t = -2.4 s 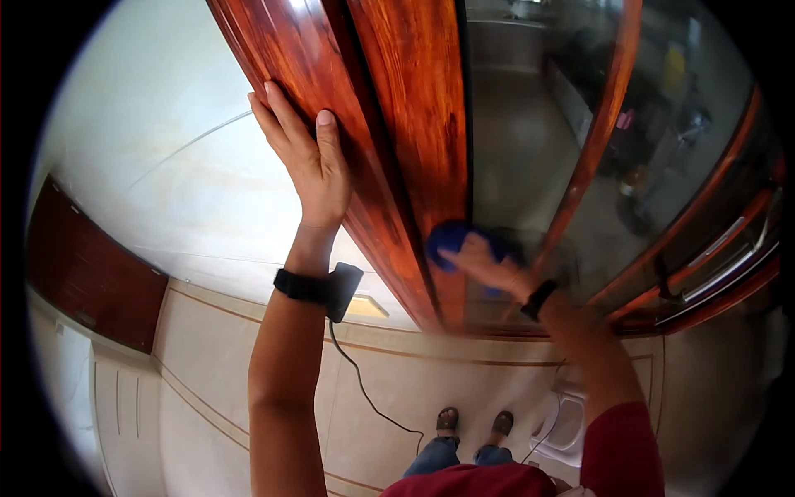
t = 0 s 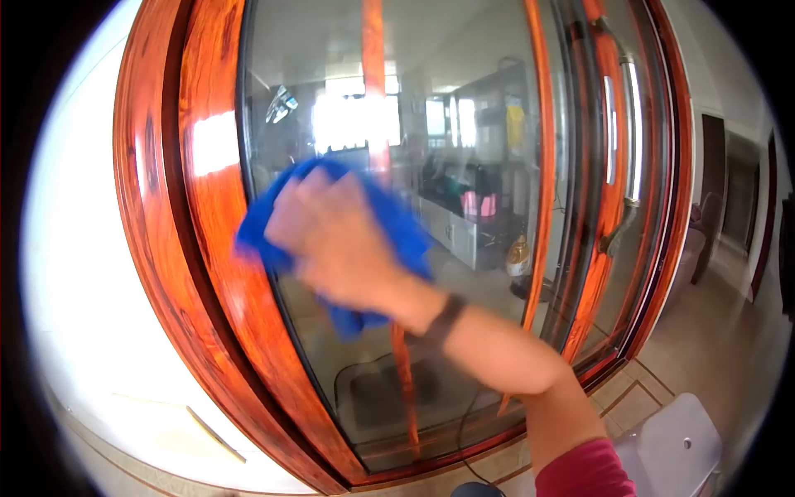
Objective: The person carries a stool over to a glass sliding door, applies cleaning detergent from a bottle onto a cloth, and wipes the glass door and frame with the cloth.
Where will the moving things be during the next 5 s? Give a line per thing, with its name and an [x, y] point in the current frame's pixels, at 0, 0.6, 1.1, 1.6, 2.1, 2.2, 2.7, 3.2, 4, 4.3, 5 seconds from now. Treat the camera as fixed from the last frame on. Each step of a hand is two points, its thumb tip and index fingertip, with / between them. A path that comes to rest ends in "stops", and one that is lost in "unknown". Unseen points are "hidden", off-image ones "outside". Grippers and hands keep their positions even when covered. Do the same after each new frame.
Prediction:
blue cleaning cloth: [338, 239] [570, 173] [556, 330] [585, 119] [536, 378] [513, 410] [528, 293] [498, 423] [513, 403] [484, 417] [515, 412]
left hand: outside/[228, 472] [268, 332]/[235, 279] [267, 324]/[240, 277] [263, 323]/[237, 276] [269, 319]/[254, 277] [272, 319]/[261, 278] [268, 317]/[259, 279] [256, 314]/[249, 278] [242, 311]/[233, 278] [252, 313]/[245, 279] [259, 315]/[250, 281]
right hand: [304, 291]/[271, 251] [558, 142]/[585, 140] [548, 317]/[572, 317] [572, 84]/[593, 76] [535, 370]/[549, 369] [525, 393]/[530, 395] [519, 274]/[545, 262] [520, 406]/[514, 413] [523, 389]/[530, 393] [495, 407]/[504, 405] [517, 401]/[518, 405]

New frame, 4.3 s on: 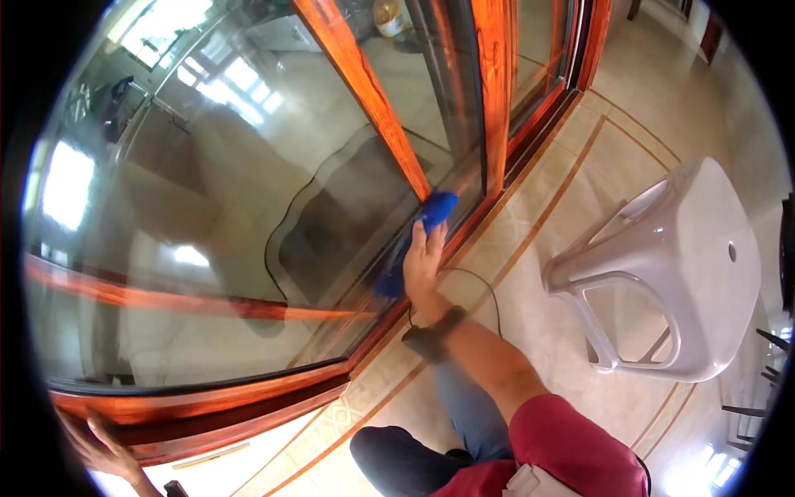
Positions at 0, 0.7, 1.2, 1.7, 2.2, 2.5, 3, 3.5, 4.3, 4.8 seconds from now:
blue cleaning cloth: [415, 242] [460, 209] [441, 201] [440, 214] [429, 230] [425, 233] [387, 233] [402, 239] [381, 279] [395, 290]
right hand: [423, 222]/[435, 209] [455, 193]/[459, 197] [452, 180]/[462, 179] [460, 173]/[467, 179] [428, 204]/[439, 206] [426, 208]/[439, 213] [389, 214]/[402, 218] [408, 205]/[416, 210] [385, 245]/[398, 248] [398, 257]/[406, 257]

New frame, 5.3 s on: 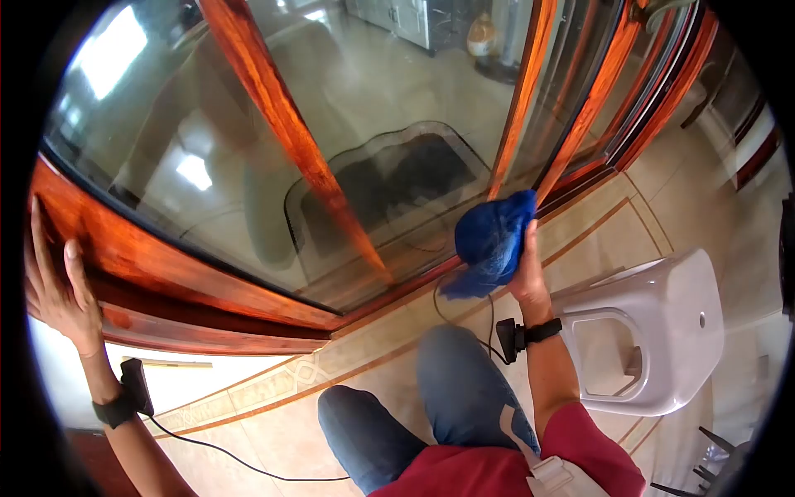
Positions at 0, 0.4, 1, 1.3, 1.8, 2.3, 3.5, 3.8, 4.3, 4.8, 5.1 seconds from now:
blue cleaning cloth: [492, 242] [486, 269] [473, 119] [433, 170] [521, 184] [502, 201] [531, 184] [468, 250] [508, 239] [528, 271] [499, 233]
right hand: [524, 225]/[496, 217] [509, 245]/[501, 241] [451, 139]/[461, 116] [394, 190]/[402, 166] [520, 171]/[520, 174] [486, 200]/[498, 195] [525, 182]/[532, 182] [487, 233]/[489, 238] [510, 229]/[517, 227] [534, 248]/[537, 247] [512, 222]/[521, 218]

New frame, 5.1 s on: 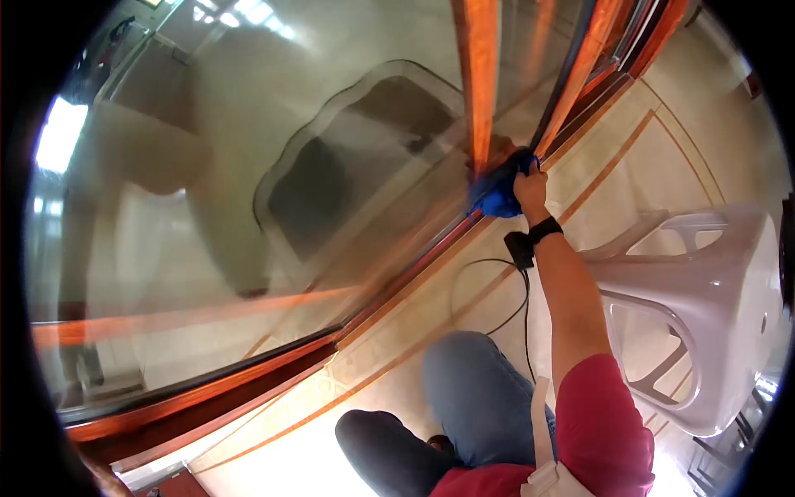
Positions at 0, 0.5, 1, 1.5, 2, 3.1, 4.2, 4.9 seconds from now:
blue cleaning cloth: [502, 189] [393, 298] [337, 364] [355, 396] [356, 339] hidden [188, 371] outside
right hand: [516, 172]/[527, 162] [398, 283]/[411, 268] [337, 349]/[339, 345] [349, 375]/[349, 371] [355, 347]/[344, 333] unknown

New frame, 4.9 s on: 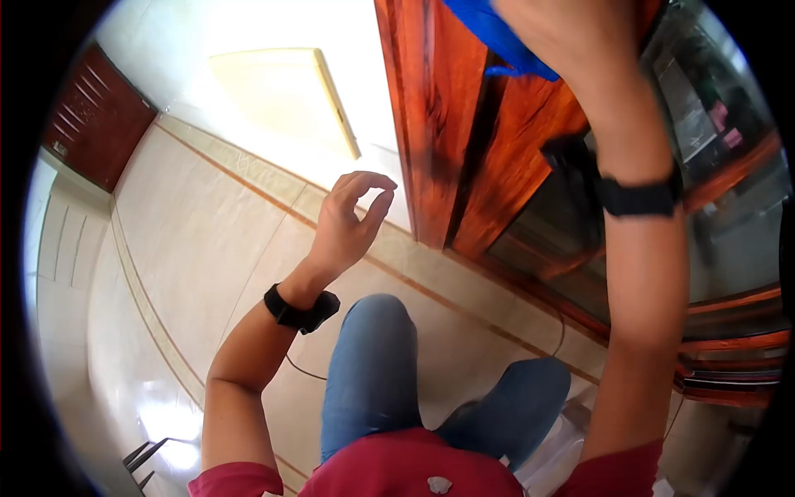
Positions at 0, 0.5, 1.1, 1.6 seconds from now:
blue cleaning cloth: [503, 37] [429, 226] [492, 296] [655, 269]
left hand: [385, 195]/[387, 187] [287, 296]/[290, 292] [305, 298]/[307, 299] [545, 109]/[584, 78]
right hand: outside [435, 247]/[424, 239] [495, 284]/[497, 275] [681, 276]/[684, 239]

